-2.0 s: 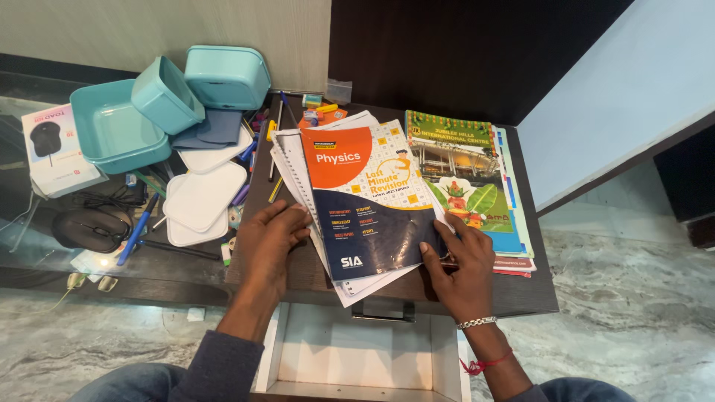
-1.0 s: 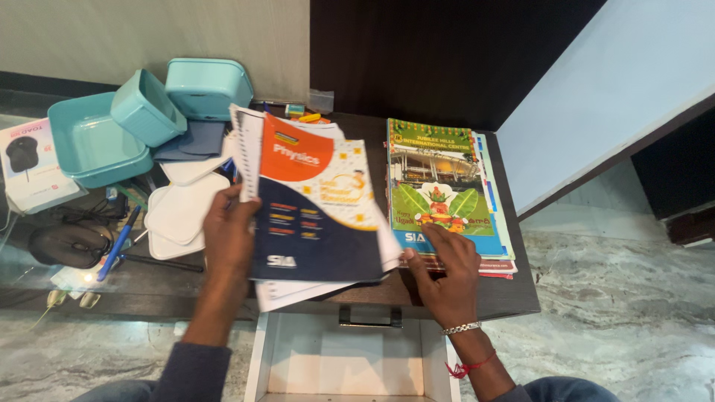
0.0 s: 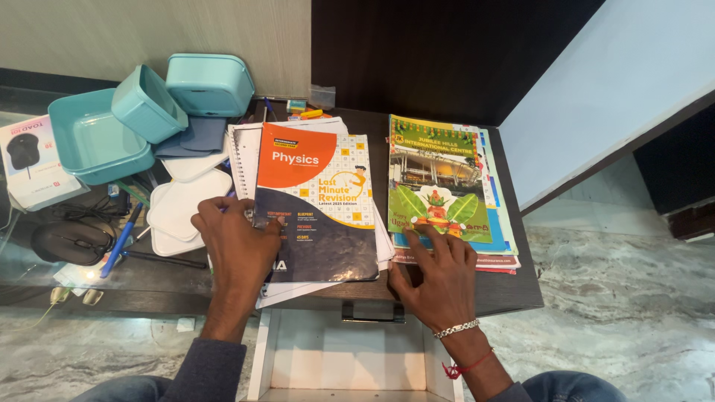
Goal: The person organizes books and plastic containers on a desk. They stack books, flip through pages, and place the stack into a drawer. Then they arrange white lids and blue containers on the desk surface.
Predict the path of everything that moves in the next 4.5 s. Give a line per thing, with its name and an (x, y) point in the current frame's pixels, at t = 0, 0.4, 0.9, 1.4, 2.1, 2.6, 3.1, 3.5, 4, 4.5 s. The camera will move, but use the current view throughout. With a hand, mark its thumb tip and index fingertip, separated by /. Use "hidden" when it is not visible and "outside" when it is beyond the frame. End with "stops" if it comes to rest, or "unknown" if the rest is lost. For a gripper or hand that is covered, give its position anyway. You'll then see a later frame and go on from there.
green Jubilee Hills magazine: (438, 179) (436, 189) (431, 202) (359, 217) (316, 199) (317, 198) (314, 198) stops
yellow and blue Chemistry revision book: (492, 234) (492, 234) (492, 234) (492, 234) (492, 234) (492, 234) (492, 234) (443, 182) (439, 191) (439, 196)
left hand: (280, 224)/(252, 207) (276, 227)/(252, 204) (272, 218)/(251, 207) (295, 199)/(298, 202) (254, 216)/(262, 194) (293, 226)/(257, 203) (288, 225)/(252, 213) (285, 227)/(253, 216) (282, 225)/(257, 219) (284, 212)/(250, 189)
right hand: (394, 267)/(407, 234) (390, 263)/(405, 246) (394, 261)/(400, 236) (345, 289)/(341, 259) (423, 249)/(453, 216) (418, 248)/(436, 223) (416, 248)/(437, 225) (392, 262)/(417, 218) (392, 263)/(408, 231) (434, 245)/(433, 228)

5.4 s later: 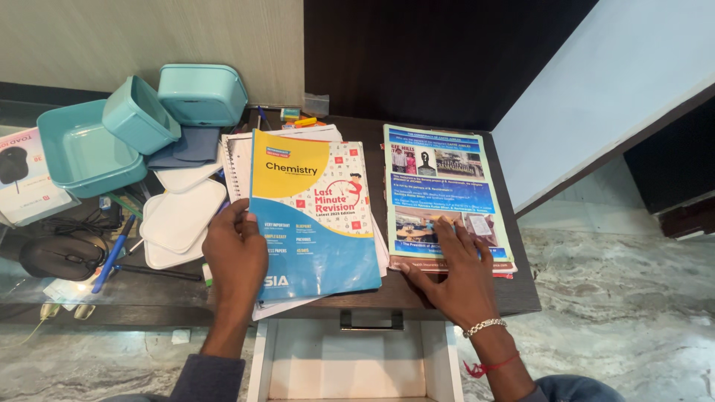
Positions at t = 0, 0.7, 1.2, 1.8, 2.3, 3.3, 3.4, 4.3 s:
white spiral-bound notebook: (238, 170) (238, 170) (238, 170) (245, 171) (251, 189) (202, 131) (249, 163) (333, 218)
yellow and blue Chemistry revision book: (313, 216) (273, 214) (273, 214) (273, 214) (273, 214) (273, 214) hidden hidden
blue flyer with photos and pale green border: (444, 192) (444, 196) (349, 229) (341, 225) (346, 219) (310, 203) stops
left hand: (252, 217)/(246, 203) (247, 216)/(227, 205) (241, 213)/(233, 206) (250, 210)/(242, 211) (256, 208)/(267, 208) (186, 167)/(155, 128) (190, 174)/(176, 138) (281, 214)/(283, 198)
right hand: (405, 268)/(437, 222) (450, 241)/(453, 239) (347, 309)/(345, 288) (350, 312)/(341, 289) (363, 300)/(353, 283) (350, 304)/(352, 263) (373, 280)/(391, 243) (408, 261)/(395, 264)

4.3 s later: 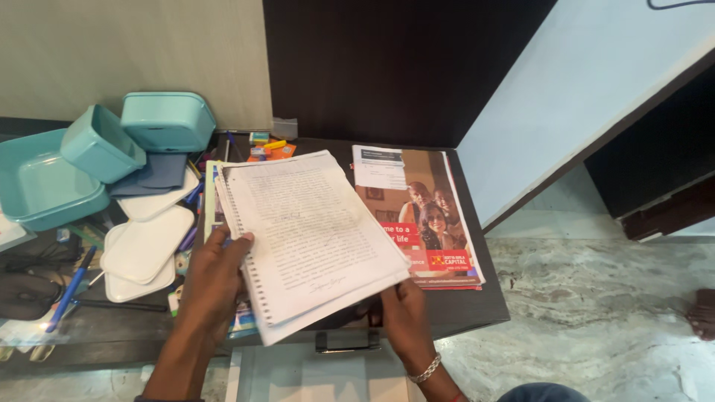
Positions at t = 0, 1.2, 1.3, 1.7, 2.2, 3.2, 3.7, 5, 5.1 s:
white spiral-bound notebook: (304, 240) (377, 207) (373, 209) (378, 210) (409, 191) (375, 234) (381, 239) (335, 217) (330, 217)
left hand: (252, 239)/(254, 222) (316, 238)/(313, 224) (312, 240)/(310, 217) (315, 243)/(308, 205) (311, 237)/(296, 213) (318, 285)/(318, 261) (324, 260)/(318, 252) (322, 279)/(313, 260) (317, 280)/(313, 262)
right hand: (382, 278)/(369, 282) (433, 256)/(431, 247) (425, 262)/(425, 245) (445, 255)/(435, 234) (404, 257)/(420, 257) (380, 279)/(387, 268) (388, 273)/(397, 260) (399, 262)/(394, 264) (400, 263)/(397, 261)

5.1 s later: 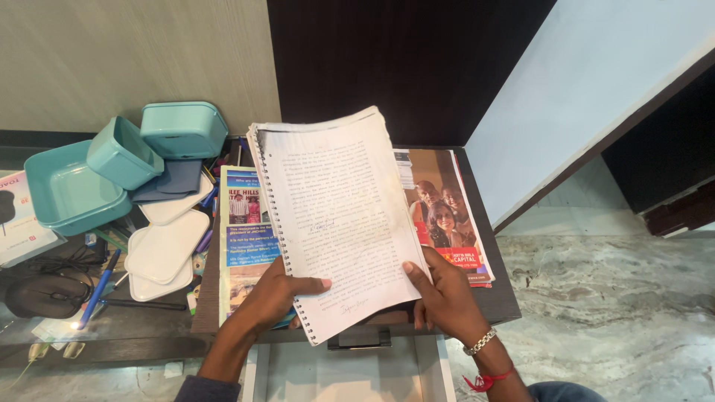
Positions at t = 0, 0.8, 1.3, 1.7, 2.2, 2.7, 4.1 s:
white spiral-bound notebook: (336, 221) (385, 176) (352, 233) (360, 213) (349, 206) (439, 213) (413, 216)
left hand: (326, 284)/(321, 266) (321, 252)/(313, 248) (322, 270)/(316, 261) (329, 286)/(326, 271) (340, 290)/(336, 270) (367, 286)/(351, 247) (382, 288)/(371, 245)
right hand: (407, 265)/(404, 263) (403, 266)/(414, 263) (382, 282)/(383, 267) (389, 281)/(394, 275) (415, 257)/(409, 259) (489, 257)/(483, 263) (459, 284)/(475, 237)

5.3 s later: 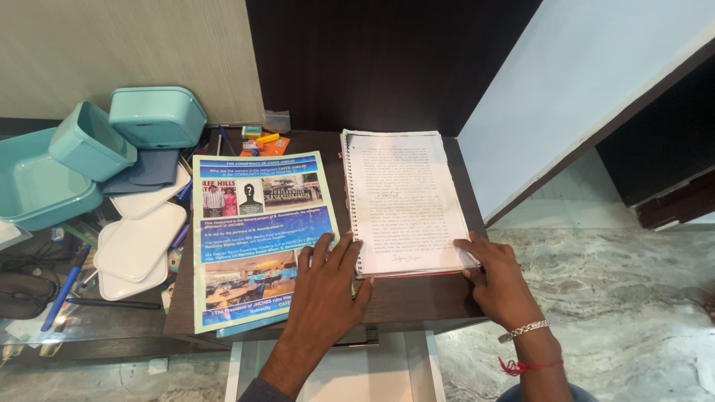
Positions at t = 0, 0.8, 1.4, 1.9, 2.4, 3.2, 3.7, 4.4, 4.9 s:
white spiral-bound notebook: (404, 202) (401, 202) (392, 269) stops
blue flyer with photos and pale green border: (265, 236) (265, 236) (265, 236) (273, 234) (264, 195) (406, 194) stops
left hand: (368, 279)/(355, 244) (366, 277)/(358, 255) (356, 257)/(334, 233) (222, 249)/(204, 249) (197, 217)/(189, 213) (347, 258)/(333, 230) (367, 279)/(353, 241) (367, 280)/(355, 253) (367, 280)/(357, 254)
right hand: (467, 275)/(457, 242) (467, 273)/(457, 244) (405, 260)/(408, 237) (338, 300)/(358, 255) (343, 288)/(363, 246) (446, 240)/(436, 248) (447, 237)/(442, 244) (448, 240)/(445, 237) (445, 241)/(444, 237)

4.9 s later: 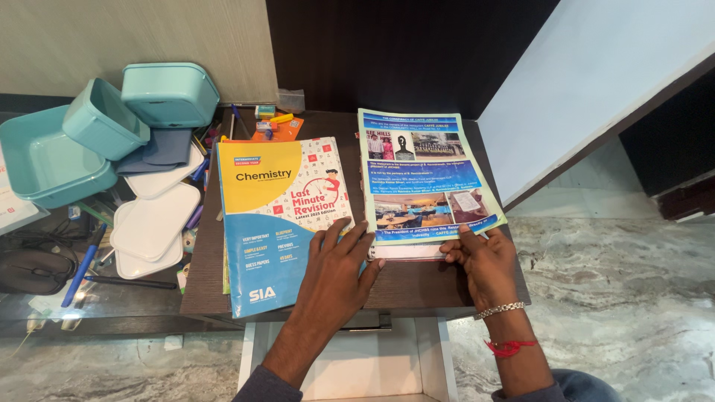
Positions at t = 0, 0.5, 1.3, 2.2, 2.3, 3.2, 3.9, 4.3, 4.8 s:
yellow and blue Chemistry revision book: (286, 221) (286, 221) (286, 221) (286, 221) (290, 221) (280, 215) (359, 190) (433, 173) (425, 175)
left hand: (381, 263)/(371, 236) (379, 263)/(369, 234) (378, 262)/(372, 235) (258, 226)/(223, 212) (245, 234)/(217, 235) (222, 216)/(210, 217) (298, 204)/(298, 197) (362, 241)/(346, 211) (386, 264)/(365, 222)
right hand: (462, 225)/(460, 221) (480, 235)/(505, 217) (453, 266)/(449, 240) (369, 277)/(379, 253) (360, 284)/(372, 254) (353, 282)/(366, 246) (403, 244)/(394, 253) (464, 228)/(458, 232) (466, 220)/(465, 214)

